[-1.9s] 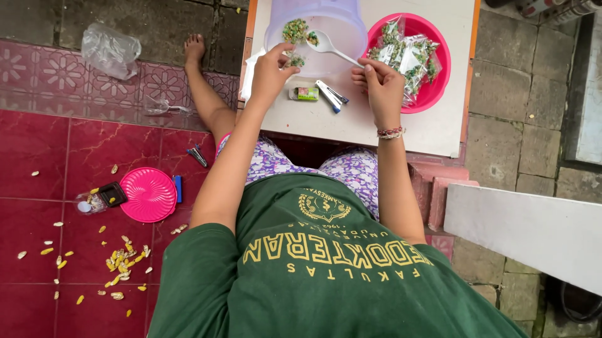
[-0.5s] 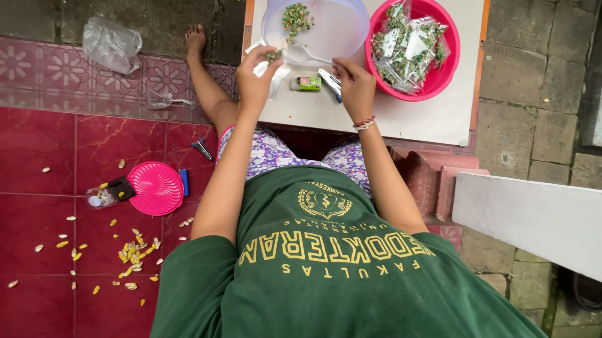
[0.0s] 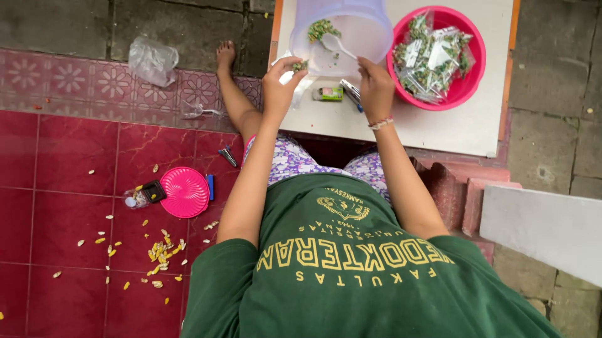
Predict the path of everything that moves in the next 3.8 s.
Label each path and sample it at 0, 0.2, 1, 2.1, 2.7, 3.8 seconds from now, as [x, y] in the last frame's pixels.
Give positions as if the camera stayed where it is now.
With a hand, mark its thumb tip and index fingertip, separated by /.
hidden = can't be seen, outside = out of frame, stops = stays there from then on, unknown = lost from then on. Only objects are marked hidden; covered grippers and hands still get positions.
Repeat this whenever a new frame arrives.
white plastic spoon: [344, 50] [337, 71] [334, 33] [351, 46] [361, 51] [372, 53]
small clear plastic bag of green snack mix: [299, 70] [295, 68] [297, 64] [309, 76] [318, 78] [334, 65]
left hand: [306, 71]/[301, 62] [302, 69]/[296, 60] [305, 65]/[300, 56] [314, 77]/[314, 68] [326, 80]/[324, 70] [338, 74]/[339, 61]
right hand: [364, 69]/[359, 58] [363, 83]/[355, 78] [352, 51]/[335, 42] [363, 62]/[358, 55] [378, 68]/[376, 61] [411, 66]/[398, 57]

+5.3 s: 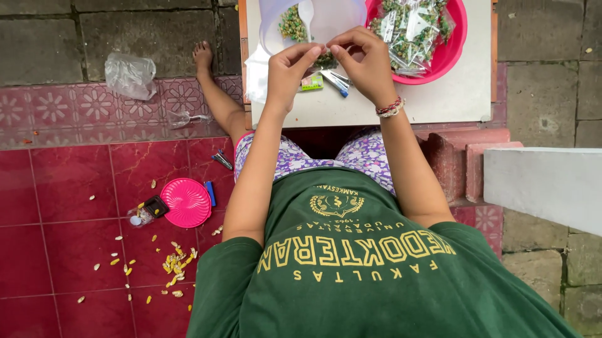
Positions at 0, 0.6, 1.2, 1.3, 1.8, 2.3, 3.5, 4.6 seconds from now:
small clear plastic bag of green snack mix: [325, 58] [327, 60] [328, 71] [329, 75] [334, 69] [334, 67] [338, 84] [330, 87]
left hand: [318, 50]/[322, 46] [323, 54]/[325, 43] [329, 59]/[333, 60] [327, 62]/[331, 60] [333, 57]/[331, 54] [338, 61]/[335, 52] [336, 66]/[338, 57] [327, 63]/[336, 64]
right hand: [332, 45]/[329, 48] [332, 42]/[329, 46] [327, 58]/[334, 56] [327, 63]/[338, 60] [332, 56]/[337, 52] [334, 52]/[341, 49] [351, 63]/[352, 54] [343, 67]/[341, 57]

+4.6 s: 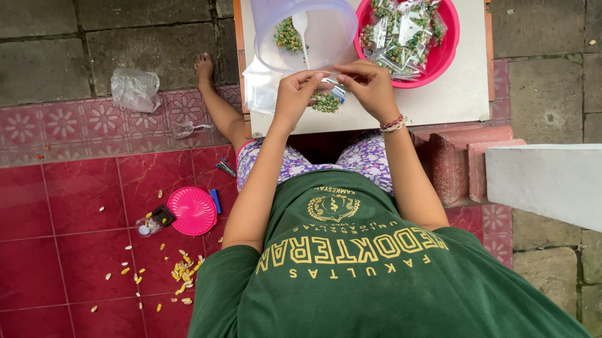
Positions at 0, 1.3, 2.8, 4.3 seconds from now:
small clear plastic bag of green snack mix: [325, 97] [319, 86] [332, 93] [307, 88]
silver and blue stapler: [338, 93] [338, 93] hidden [343, 72]
left hand: [321, 74]/[330, 74] [313, 73]/[319, 67] [334, 82]/[330, 78] [305, 75]/[305, 70]
right hand: [337, 77]/[334, 67] [332, 72]/[331, 58] [345, 82]/[344, 74] [346, 93]/[345, 81]

